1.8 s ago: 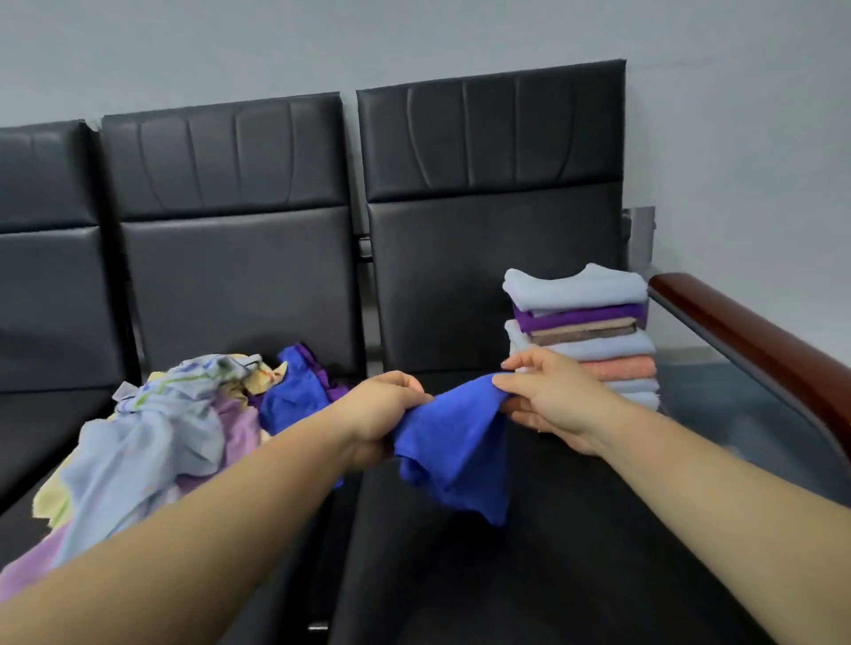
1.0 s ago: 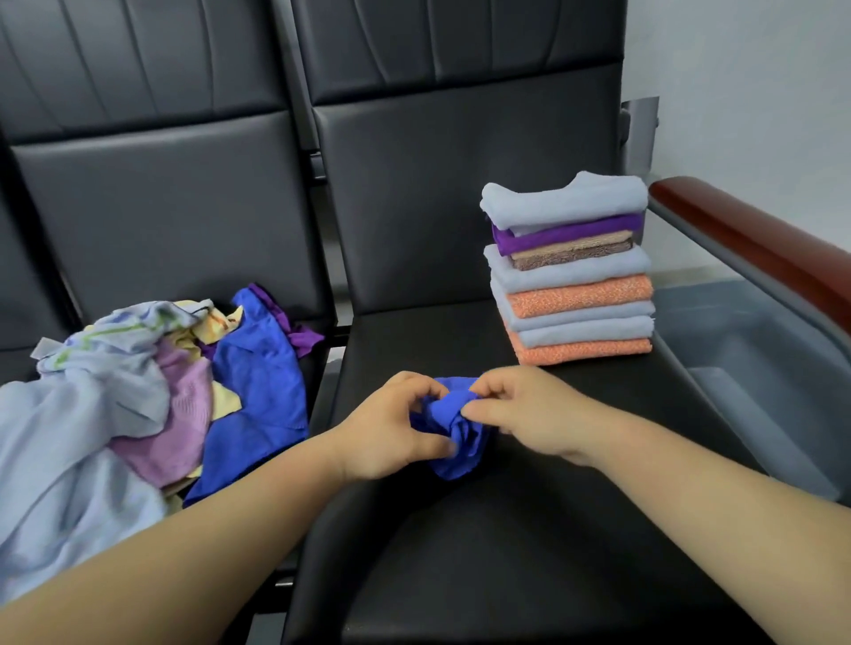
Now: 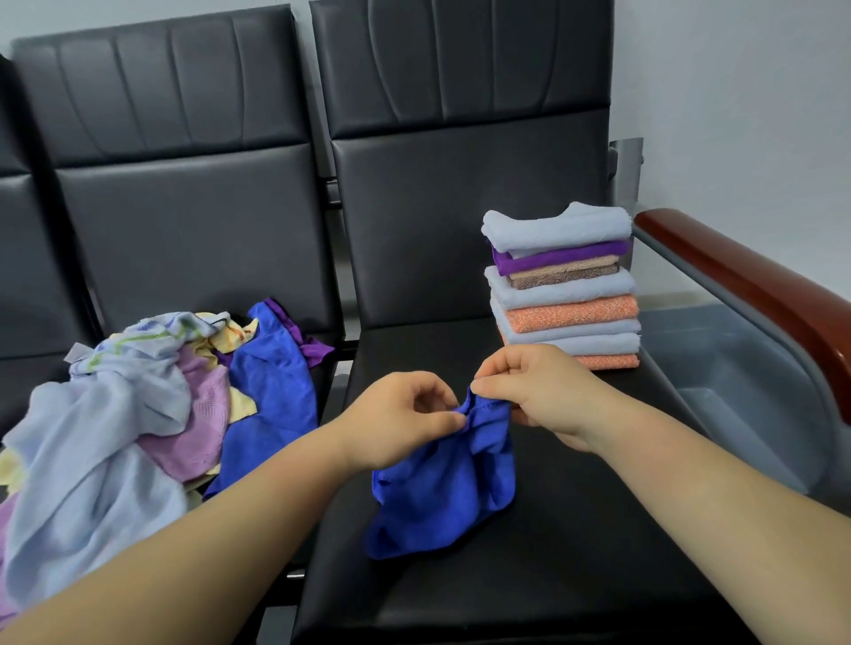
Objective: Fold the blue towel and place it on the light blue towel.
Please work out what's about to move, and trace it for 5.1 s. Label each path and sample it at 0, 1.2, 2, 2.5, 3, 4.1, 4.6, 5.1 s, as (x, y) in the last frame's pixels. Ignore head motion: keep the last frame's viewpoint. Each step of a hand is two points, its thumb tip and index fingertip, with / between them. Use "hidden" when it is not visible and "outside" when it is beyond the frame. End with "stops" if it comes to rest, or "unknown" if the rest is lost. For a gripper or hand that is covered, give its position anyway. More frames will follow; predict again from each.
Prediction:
blue towel: (445, 479) (442, 453) (430, 450) (420, 461) (403, 418) (433, 489) (437, 464) (442, 457)
left hand: (460, 416)/(454, 413) (320, 393)/(328, 398) (281, 392)/(282, 398) (306, 399)/(309, 404) (267, 350)/(274, 353) (278, 453)/(266, 455) (300, 407)/(294, 425) (310, 398)/(313, 416)
right hand: (476, 389)/(474, 389) (524, 376)/(537, 385) (578, 391)/(579, 401) (495, 404)/(513, 412) (491, 335)/(497, 328) (561, 442)/(562, 444) (544, 401)/(550, 409) (552, 395)/(555, 401)

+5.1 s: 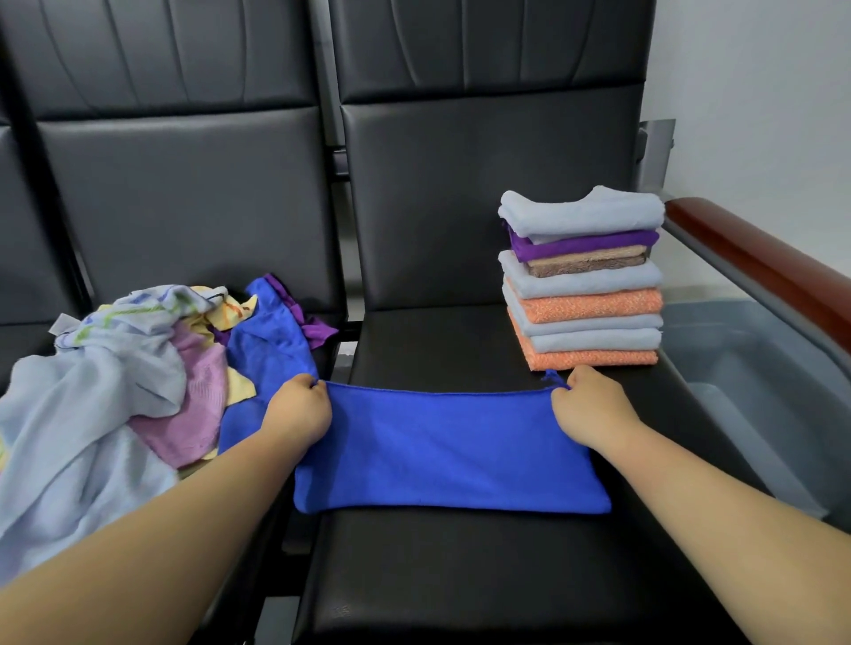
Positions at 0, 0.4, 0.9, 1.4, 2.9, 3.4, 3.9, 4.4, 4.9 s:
blue towel: (449, 450) (451, 448) (467, 448) (487, 442) (470, 484) (467, 440) (466, 445) (492, 356) (582, 174)
left hand: (313, 382)/(315, 401) (327, 399)/(315, 394) (405, 425)/(391, 420) (449, 430)/(467, 392) (388, 455)/(389, 456) (401, 383)/(397, 395) (405, 405)/(389, 413) (435, 318)/(427, 329) (523, 135)/(518, 146)
right hand: (567, 390)/(571, 397) (560, 383)/(576, 397) (521, 419)/(518, 410) (538, 470)/(537, 489) (525, 458)/(508, 446) (514, 391)/(523, 395) (505, 415)/(522, 422) (542, 333)/(543, 325) (643, 132)/(644, 139)

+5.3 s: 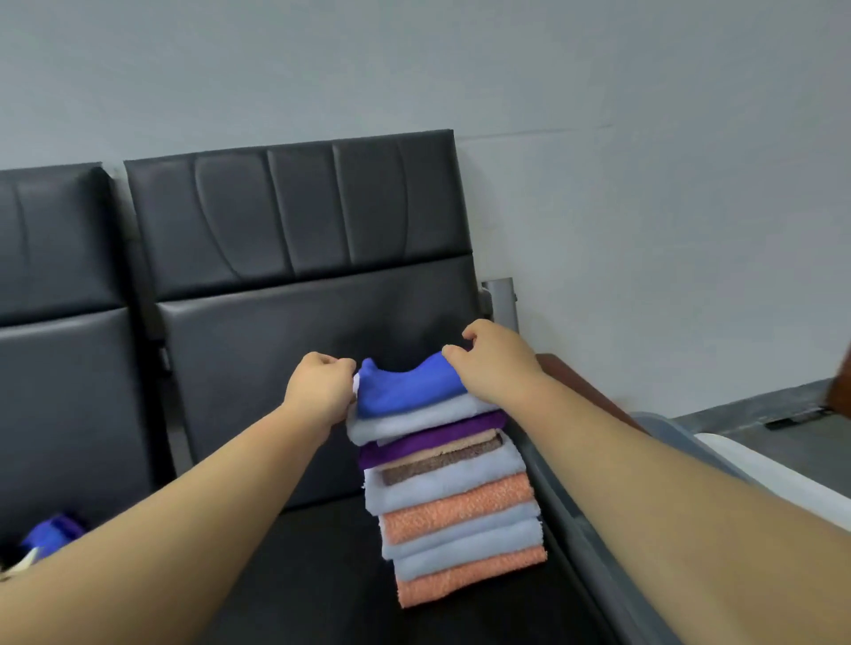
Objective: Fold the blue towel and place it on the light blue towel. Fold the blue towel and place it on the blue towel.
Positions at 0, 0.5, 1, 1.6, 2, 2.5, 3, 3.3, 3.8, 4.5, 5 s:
blue towel: (48, 537) (48, 537) outside outside outside outside outside outside outside (199, 545) outside
left hand: (346, 369)/(338, 375) outside outside outside outside/(16, 640) outside outside outside outside outside outside
right hand: (447, 344)/(465, 335) outside/(284, 577) outside outside outside outside outside outside (285, 554)/(308, 590) (322, 411)/(327, 395) outside

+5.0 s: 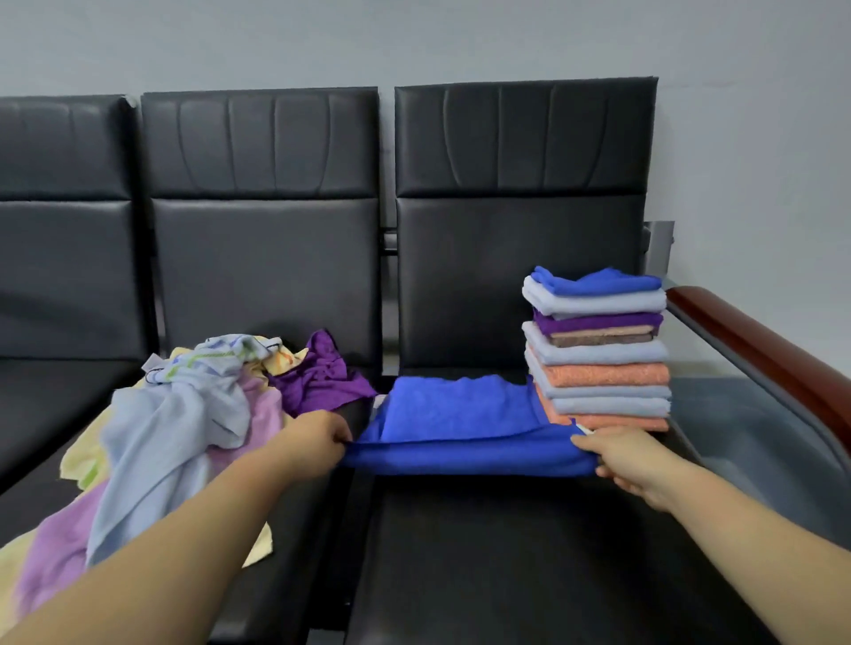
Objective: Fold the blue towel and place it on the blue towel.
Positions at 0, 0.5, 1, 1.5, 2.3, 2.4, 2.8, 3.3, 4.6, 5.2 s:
blue towel: (463, 426) (475, 466) (478, 494) (493, 485) (497, 465) (497, 464) (496, 464) (512, 466) (526, 477) (518, 461)
left hand: (337, 447)/(347, 447) (333, 460)/(336, 467) (352, 441)/(361, 449) (380, 436)/(382, 450) (383, 403)/(390, 413) (390, 397)/(392, 408) (396, 413)/(381, 408) (434, 431)/(424, 418) (496, 569)/(500, 556) (443, 462)/(443, 464)
right hand: (575, 443)/(583, 455) (582, 472)/(580, 476) (551, 471)/(570, 487) (610, 456)/(614, 479) (614, 448)/(614, 458) (616, 451)/(617, 459) (599, 442)/(615, 454) (595, 462)/(605, 443) (559, 528)/(546, 530) (560, 494)/(576, 509)

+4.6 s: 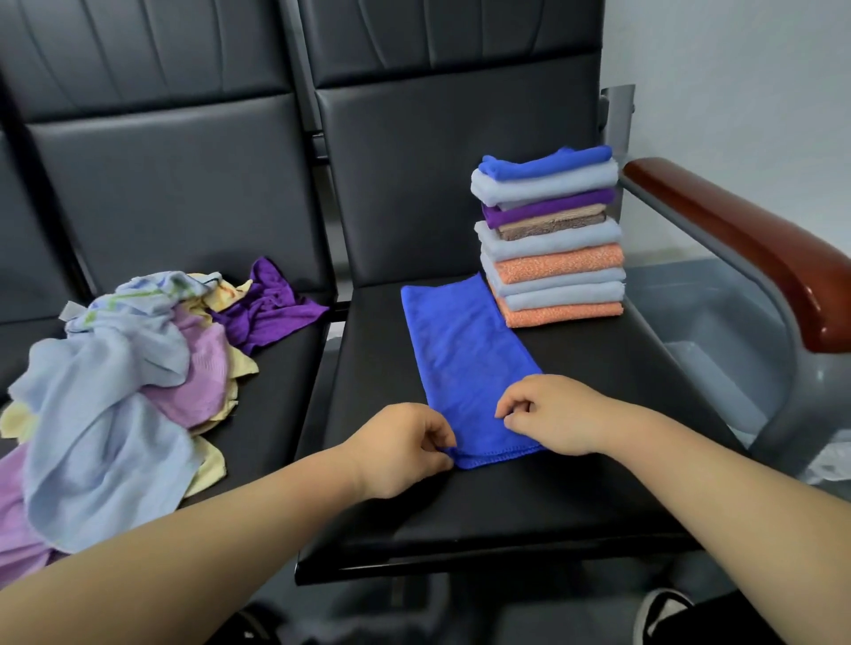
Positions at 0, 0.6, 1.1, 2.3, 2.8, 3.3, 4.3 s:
blue towel: (465, 370) (453, 351) (456, 402) (458, 377) (528, 185) (538, 158) (545, 155)
left hand: (447, 461)/(450, 449) (386, 368)/(383, 370) (382, 352)/(385, 355) (401, 341)/(395, 346) (463, 141)/(459, 154) (488, 117)/(480, 136) (340, 305)/(332, 294)
right hand: (508, 415)/(496, 419) (507, 384)/(523, 396) (505, 365)/(503, 369) (486, 350)/(498, 358) (574, 164)/(586, 175) (578, 108)/(598, 118) (395, 290)/(392, 278)

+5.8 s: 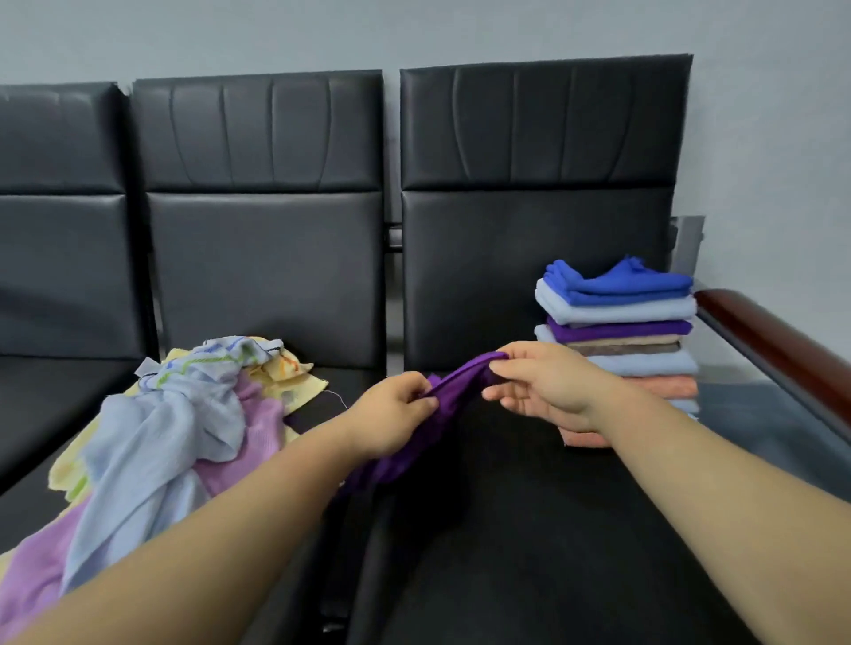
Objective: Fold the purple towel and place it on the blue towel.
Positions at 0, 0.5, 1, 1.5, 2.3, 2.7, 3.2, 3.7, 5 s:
purple towel: (432, 412) (484, 508) (472, 500) (472, 484) (459, 361) (474, 447) (487, 562) (474, 541) (491, 508)
left hand: (437, 401)/(432, 407) (480, 474)/(476, 474) (375, 478)/(383, 479) (359, 440)/(356, 445) (331, 339)/(330, 344) (357, 456)/(345, 471) (353, 498)/(355, 505) (354, 468)/(359, 483) (377, 432)/(378, 451)
right hand: (489, 370)/(485, 372) (548, 446)/(556, 456) (579, 419)/(573, 423) (586, 425)/(587, 426) (583, 328)/(574, 332) (570, 448)/(594, 475) (592, 497)/(601, 514) (552, 468)/(563, 490) (576, 436)/(583, 459)

